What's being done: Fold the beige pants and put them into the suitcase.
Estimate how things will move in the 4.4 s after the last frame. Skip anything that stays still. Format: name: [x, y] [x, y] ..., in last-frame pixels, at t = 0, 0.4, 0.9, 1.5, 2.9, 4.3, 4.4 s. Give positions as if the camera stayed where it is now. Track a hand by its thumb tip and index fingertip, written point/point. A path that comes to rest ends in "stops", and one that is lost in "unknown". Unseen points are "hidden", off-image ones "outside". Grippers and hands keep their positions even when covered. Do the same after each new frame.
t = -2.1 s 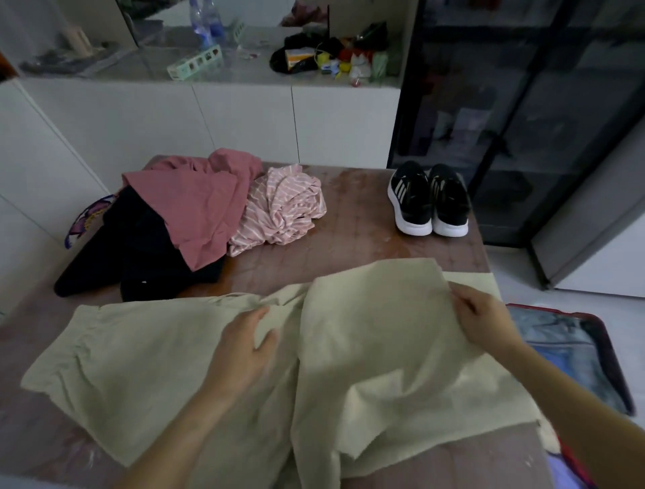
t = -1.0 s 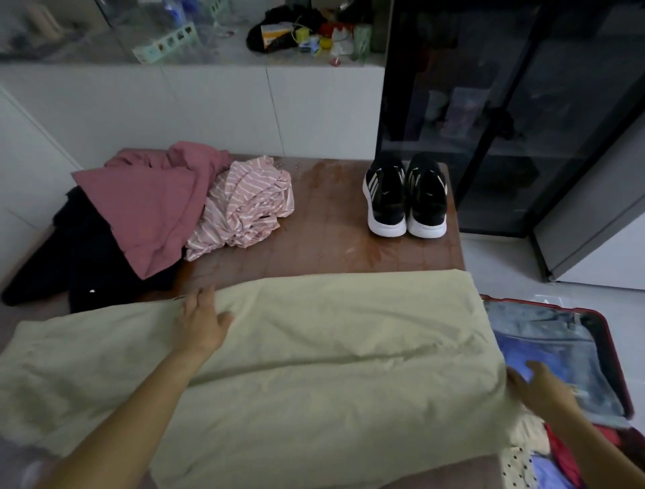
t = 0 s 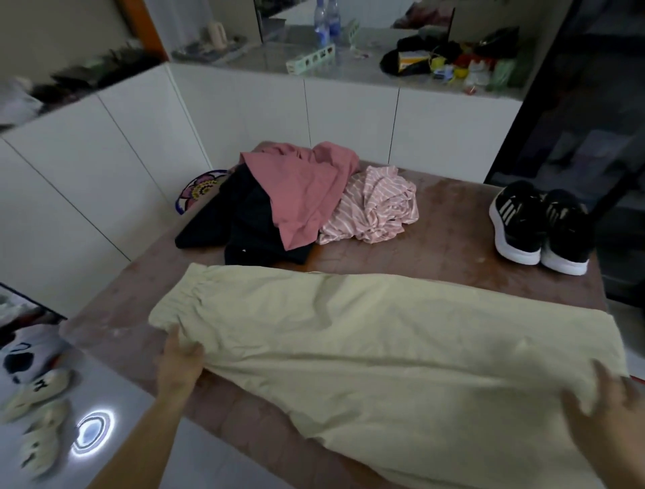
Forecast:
beige pants: hidden [360, 356] [341, 335] [341, 332] [396, 350] [386, 341] [373, 352]

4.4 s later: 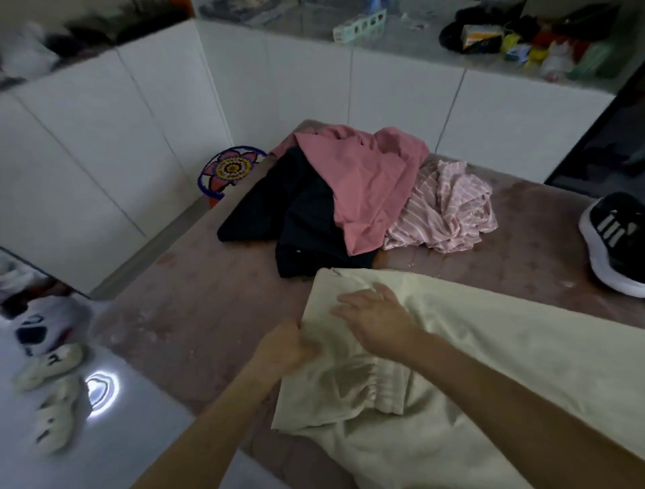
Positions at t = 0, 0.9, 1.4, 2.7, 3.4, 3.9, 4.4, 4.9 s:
beige pants: [464, 393] [483, 398] [523, 438] [519, 409] [523, 438] [518, 427] [551, 438] [598, 450]
left hand: [321, 346]/[302, 333] [355, 407]/[354, 398] [394, 429]/[356, 396] [387, 457]/[364, 418] [477, 487]/[427, 408] [412, 449]/[352, 405] [460, 437]/[434, 418] outside
right hand: [356, 330]/[334, 314] [422, 285]/[408, 277] [491, 354]/[480, 345] [456, 265]/[445, 264] [496, 373]/[466, 333] [443, 322]/[408, 302] [507, 299]/[497, 294] outside/[624, 374]

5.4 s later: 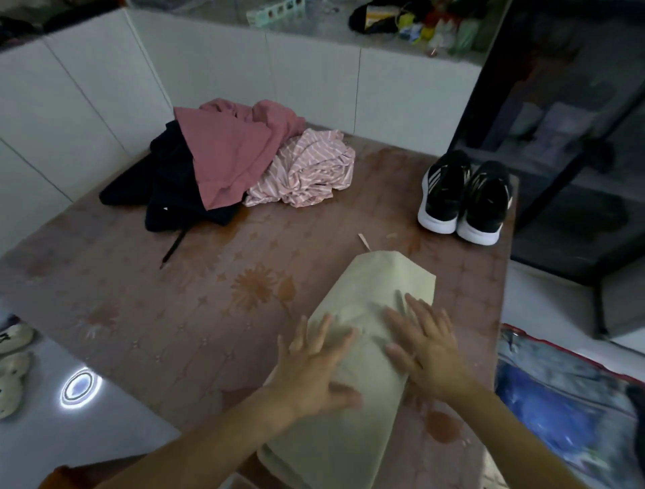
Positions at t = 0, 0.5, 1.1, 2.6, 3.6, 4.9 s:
beige pants: [358, 363] [350, 371] [338, 371] outside outside outside
left hand: [363, 393]/[357, 323] [360, 427]/[340, 340] [286, 351]/[240, 333] outside outside/[537, 476] outside/[535, 470]
right hand: [391, 338]/[386, 307] [369, 299]/[392, 260] [401, 359]/[445, 337] outside outside outside

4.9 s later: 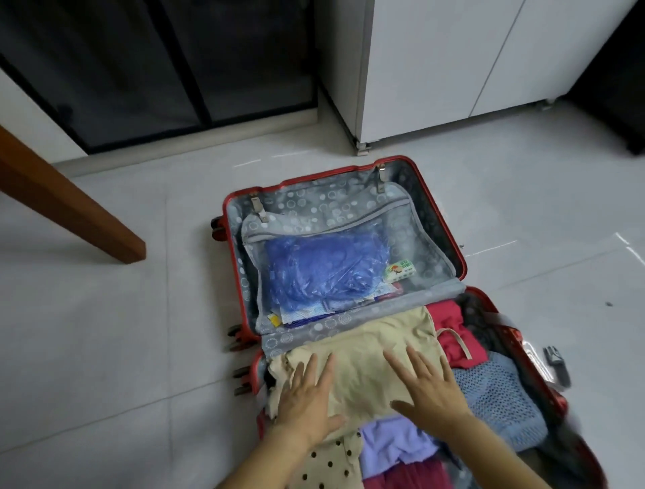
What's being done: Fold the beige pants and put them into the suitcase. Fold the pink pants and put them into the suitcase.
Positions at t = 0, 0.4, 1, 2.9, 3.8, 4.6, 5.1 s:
beige pants: [358, 368] [280, 434] hidden hidden hidden hidden hidden
left hand: [345, 413]/[332, 350] [172, 371]/[63, 143] unknown
right hand: [389, 428]/[393, 348] outside/[366, 222] unknown

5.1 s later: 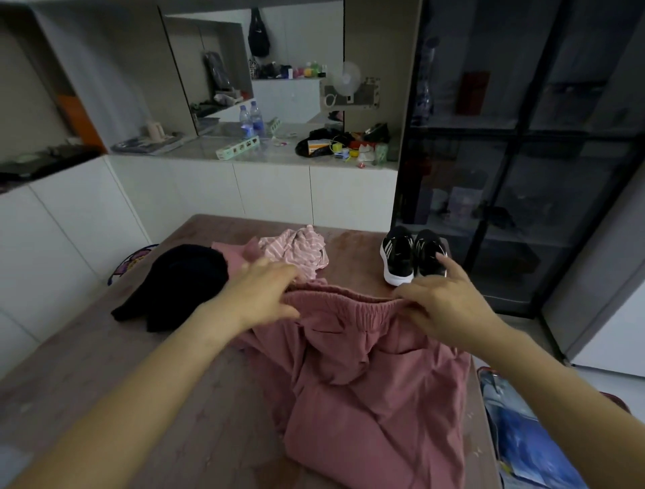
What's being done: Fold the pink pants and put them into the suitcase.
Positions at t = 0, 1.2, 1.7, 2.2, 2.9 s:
pink pants: [363, 378] [329, 409] [257, 419] [248, 405] [193, 368]
left hand: [302, 312]/[303, 276] [240, 411]/[251, 408] outside/[208, 467] [184, 414]/[193, 414] [57, 350]/[64, 328]
right hand: [410, 304]/[400, 298] [378, 372]/[371, 374] [268, 394]/[265, 401] [240, 364]/[242, 373] [275, 352]/[283, 316]

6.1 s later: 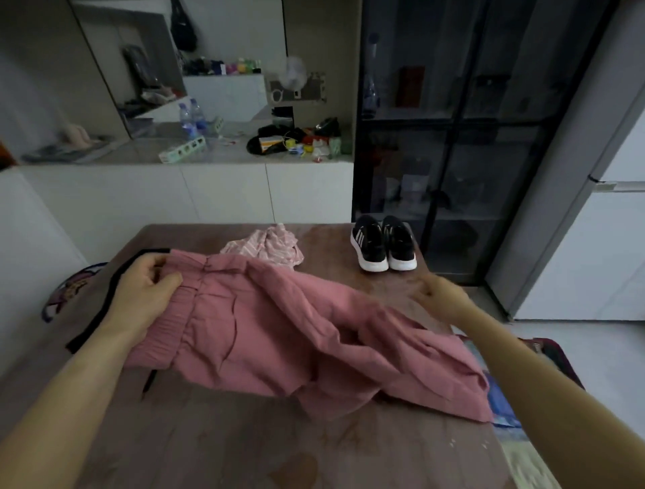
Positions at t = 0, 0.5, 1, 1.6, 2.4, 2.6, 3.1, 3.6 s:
pink pants: [307, 333] [273, 385] [277, 391] [303, 388] [329, 374] stops
left hand: [182, 273]/[180, 255] [91, 356]/[87, 350] [154, 336]/[143, 320] [366, 347]/[373, 326] [361, 333]/[362, 328] [365, 330]/[364, 330] [369, 339]/[367, 339] [343, 317]/[341, 320]
right hand: [408, 294]/[407, 286] [394, 392]/[396, 364] [459, 393]/[467, 379] [470, 369]/[459, 333] [487, 393]/[509, 410] [462, 357]/[474, 352] [496, 333]/[491, 338] [455, 322]/[459, 306]

